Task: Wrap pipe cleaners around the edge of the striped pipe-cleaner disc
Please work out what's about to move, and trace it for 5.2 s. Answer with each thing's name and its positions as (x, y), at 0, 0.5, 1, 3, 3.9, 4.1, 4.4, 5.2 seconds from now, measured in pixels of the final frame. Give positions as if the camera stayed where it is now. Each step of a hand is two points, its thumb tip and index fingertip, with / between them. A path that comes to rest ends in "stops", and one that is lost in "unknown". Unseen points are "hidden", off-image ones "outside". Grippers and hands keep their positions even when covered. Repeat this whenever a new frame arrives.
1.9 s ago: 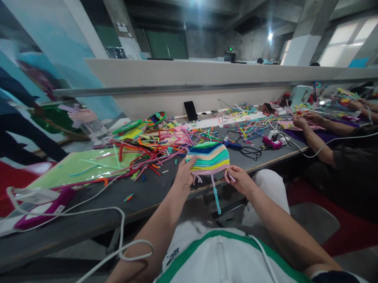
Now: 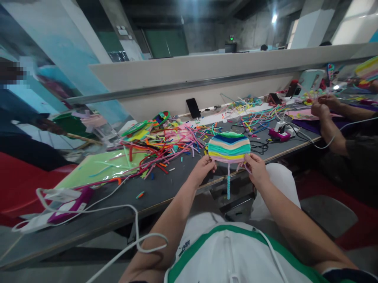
striped pipe-cleaner disc with handle: (229, 147) (226, 151) (226, 151) (241, 135) (222, 133) (211, 131) (217, 135) (223, 135)
left hand: (217, 161)/(217, 161) (210, 157)/(210, 161) (211, 157)/(212, 154) unknown
right hand: (245, 155)/(244, 158) (242, 158)/(241, 160) (243, 158)/(242, 160) (255, 137)/(249, 134) (250, 140)/(242, 141) (235, 155)/(233, 155) (235, 155)/(232, 153) (237, 156)/(237, 156)

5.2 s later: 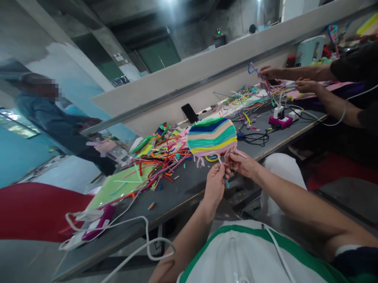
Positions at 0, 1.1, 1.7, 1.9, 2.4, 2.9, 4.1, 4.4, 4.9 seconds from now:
striped pipe-cleaner disc with handle: (212, 136) (218, 132) (221, 130) (220, 130) (219, 131) (219, 133) (219, 136) stops
left hand: (225, 165)/(227, 166) (223, 163)/(229, 167) (222, 163)/(215, 157) (222, 163)/(215, 157) (222, 165)/(212, 158) (221, 166)/(212, 161) (222, 169)/(216, 161) stops

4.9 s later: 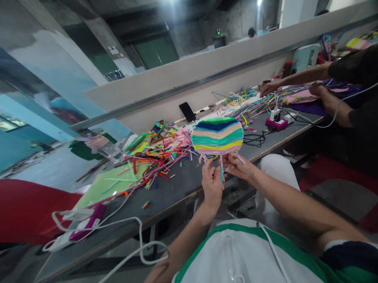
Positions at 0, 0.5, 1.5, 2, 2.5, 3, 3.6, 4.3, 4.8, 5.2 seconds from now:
striped pipe-cleaner disc with handle: (217, 136) (218, 136) (215, 138) (205, 139) (204, 131) (203, 133) (202, 137) stops
left hand: (220, 168)/(214, 160) (221, 168)/(215, 161) (218, 169)/(218, 167) (209, 164)/(207, 163) (205, 155)/(203, 156) (198, 144)/(203, 142) (199, 146)/(199, 144) stops
right hand: (229, 156)/(225, 158) (229, 156)/(225, 158) (228, 159)/(221, 158) (227, 165)/(222, 163) (218, 139)/(218, 141) (214, 137)/(213, 138) (216, 144)/(215, 146) (215, 144)/(216, 149) (216, 147)/(215, 149) (215, 150)/(214, 148)

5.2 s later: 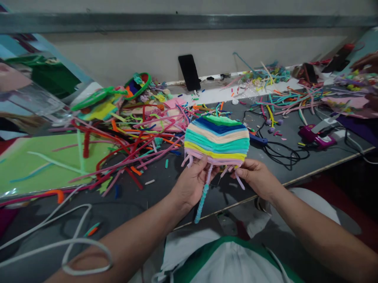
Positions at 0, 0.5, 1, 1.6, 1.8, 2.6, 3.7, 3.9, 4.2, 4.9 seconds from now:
striped pipe-cleaner disc with handle: (217, 141) (217, 141) (222, 138) (229, 229) (224, 243) (221, 215) (210, 199) (205, 198) (184, 200) (148, 172)
left hand: (208, 156)/(207, 146) (207, 156)/(208, 147) (222, 179)/(224, 157) (194, 271)/(209, 233) outside/(208, 247) (202, 257)/(205, 229) (180, 228)/(189, 211) (179, 223)/(185, 207) (157, 220)/(164, 209) (124, 205)/(122, 197)
right hand: (236, 171)/(231, 164) (234, 172)/(230, 170) (247, 157)/(240, 153) (289, 260)/(273, 252) (282, 273)/(272, 273) (260, 241)/(251, 227) (245, 222)/(236, 214) (238, 227)/(230, 212) (225, 224)/(217, 216) (229, 203)/(221, 196)

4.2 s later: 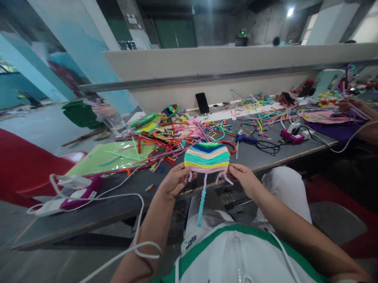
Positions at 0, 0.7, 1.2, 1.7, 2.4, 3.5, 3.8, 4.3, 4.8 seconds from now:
striped pipe-cleaner disc with handle: (207, 158) (185, 151) (168, 148) (165, 148) (183, 146) (219, 131) stops
long pink pipe cleaner: hidden hidden hidden hidden (249, 108) (260, 129) (261, 129) (260, 129) (251, 133)
left hand: (193, 168)/(195, 166) (172, 168)/(172, 163) (163, 167)/(162, 164) (161, 168)/(159, 165) (174, 164)/(173, 159) (209, 140)/(208, 135) stops
right hand: (229, 168)/(224, 169) (232, 169)/(226, 167) (218, 151)/(213, 150) (197, 148)/(193, 144) (241, 110)/(237, 111) (266, 126)/(261, 125) (268, 127)/(262, 126) (267, 128)/(261, 126) (256, 133)/(252, 133)

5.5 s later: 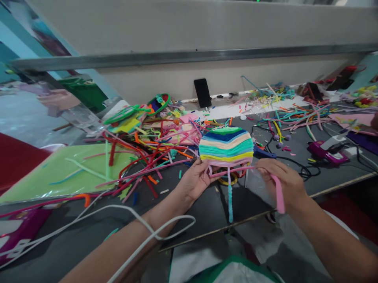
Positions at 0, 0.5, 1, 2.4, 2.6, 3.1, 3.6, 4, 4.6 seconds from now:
striped pipe-cleaner disc with handle: (227, 146) (226, 147) (220, 146) (221, 147) (222, 147) (223, 148) (239, 157) (222, 162) (221, 162)
long pink pipe cleaner: (263, 169) (245, 180) (260, 169) (225, 190) (215, 178) (215, 167) (213, 149) (228, 146) (220, 156)
left hand: (209, 161)/(210, 152) (209, 162)/(211, 152) (205, 160)/(208, 155) (206, 162)/(208, 156) (208, 161)/(208, 155) (209, 167)/(207, 158) (217, 171)/(219, 164) (213, 173)/(210, 149) (220, 174)/(222, 173)
right hand: (259, 173)/(251, 169) (250, 171)/(234, 167) (259, 161)/(249, 156) (232, 186)/(224, 174) (226, 178)/(227, 176) (222, 176)/(225, 170) (219, 161)/(222, 161) (223, 157)/(222, 160) (216, 166)/(213, 164)

